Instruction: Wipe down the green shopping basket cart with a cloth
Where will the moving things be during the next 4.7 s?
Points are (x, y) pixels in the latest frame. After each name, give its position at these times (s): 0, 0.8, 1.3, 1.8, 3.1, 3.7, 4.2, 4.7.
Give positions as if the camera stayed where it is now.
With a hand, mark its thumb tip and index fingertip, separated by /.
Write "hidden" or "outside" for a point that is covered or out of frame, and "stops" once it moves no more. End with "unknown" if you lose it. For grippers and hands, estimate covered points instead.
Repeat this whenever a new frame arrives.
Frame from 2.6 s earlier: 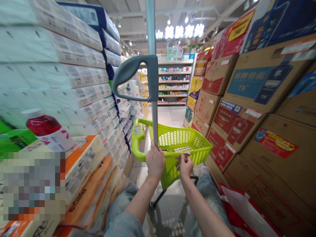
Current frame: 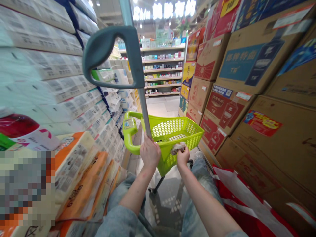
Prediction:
green shopping basket cart: (164, 137) (164, 136) (163, 136) (162, 136) (163, 135) (165, 133) (166, 131) (166, 130)
crumpled whitish cloth: (179, 147) (165, 162) (167, 148) (161, 142) (171, 146) (168, 162) (169, 159) (169, 157)
left hand: (154, 142)/(145, 132) (154, 142)/(145, 131) (152, 141)/(144, 131) (152, 142)/(144, 130) (154, 144)/(151, 142) (160, 143)/(158, 140) (165, 140)/(162, 139) (166, 140)/(163, 139)
right hand: (179, 149)/(180, 145) (168, 165)/(164, 161) (167, 150)/(168, 147) (164, 146)/(159, 142) (173, 147)/(170, 143) (165, 162)/(172, 156) unknown

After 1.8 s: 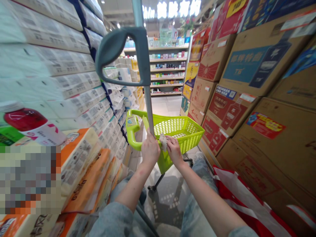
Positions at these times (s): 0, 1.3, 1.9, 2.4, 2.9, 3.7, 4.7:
crumpled whitish cloth: (164, 141) (173, 145) (170, 160) (170, 158) (171, 156) (173, 137) (171, 134)
left hand: (155, 140)/(148, 129) (157, 143)/(154, 140) (163, 141)/(161, 138) (168, 139)/(164, 138) (169, 139)/(166, 137) (162, 133)/(165, 133) (160, 136)/(160, 144)
right hand: (166, 144)/(161, 141) (175, 146)/(173, 142) (166, 161)/(173, 156) unknown

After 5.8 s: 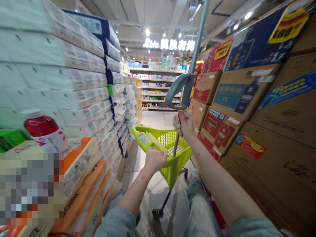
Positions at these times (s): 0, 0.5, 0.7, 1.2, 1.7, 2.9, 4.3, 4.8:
crumpled whitish cloth: (179, 120) (177, 133) (173, 148) (175, 150) hidden hidden (191, 169) (191, 160)
left hand: (164, 153)/(162, 159) (164, 153)/(161, 158) (164, 153)/(161, 158) (166, 152)/(163, 159) (168, 152)/(164, 158) (179, 154)/(175, 154) (160, 145)/(160, 144) (164, 145)/(162, 144)
right hand: (179, 112)/(176, 119) (173, 135)/(172, 134) (171, 145)/(169, 145) (178, 146)/(171, 150) unknown

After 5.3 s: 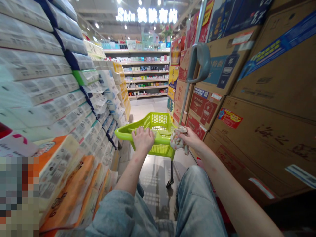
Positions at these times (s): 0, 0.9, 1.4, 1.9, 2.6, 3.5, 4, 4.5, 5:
crumpled whitish cloth: (177, 138) (179, 137) (173, 141) (168, 140) (173, 140) (167, 135) (167, 132) (160, 133) (162, 132)
left hand: (152, 131)/(149, 132) (152, 132)/(150, 132) (152, 132)/(150, 132) (152, 132)/(150, 132) (148, 129)/(149, 132) (150, 131)/(147, 137) (151, 132)/(148, 138) (153, 131)/(150, 136) (147, 133)/(145, 141)
right hand: (177, 132)/(178, 129) (178, 127)/(178, 126) (170, 148)/(170, 140) (165, 136)/(170, 139) (167, 133)/(171, 139) (169, 130)/(170, 134) (167, 125)/(171, 132) (159, 126)/(162, 131) (158, 126)/(162, 130)

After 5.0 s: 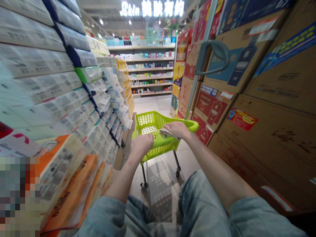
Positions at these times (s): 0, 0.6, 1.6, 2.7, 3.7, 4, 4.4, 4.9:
crumpled whitish cloth: (167, 133) (173, 130) (180, 126) (167, 132) (161, 140) (162, 141) (167, 141) (174, 143)
right hand: (163, 126)/(167, 130) (160, 137)/(158, 132) (181, 120)/(183, 126) (165, 127)/(169, 132) (156, 138)/(161, 144) (158, 139)/(164, 144) (164, 144)/(163, 145) (163, 153)/(162, 147)

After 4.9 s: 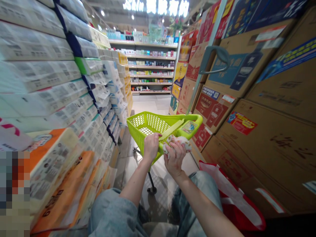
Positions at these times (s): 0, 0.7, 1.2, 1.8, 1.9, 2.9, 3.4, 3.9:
green shopping basket cart: (157, 133) (158, 134) (158, 138) (157, 140) (157, 140) (157, 141) (157, 144) (159, 143)
crumpled whitish cloth: (178, 144) (184, 143) (186, 143) (188, 141) (187, 141) (177, 132) (182, 123) (182, 130)
left hand: (156, 134)/(162, 137) (164, 137)/(169, 140) (173, 145)/(175, 145) (169, 138)/(169, 137) (168, 138)/(169, 137) (169, 142)/(169, 137) (172, 146)/(174, 142) (171, 145)/(173, 142)
right hand: (166, 153)/(165, 147) (176, 152)/(174, 145) (189, 134)/(186, 140) (187, 129)/(187, 137) (187, 128)/(186, 135) (178, 131)/(179, 132) (180, 116)/(180, 122) (181, 128)/(179, 128)

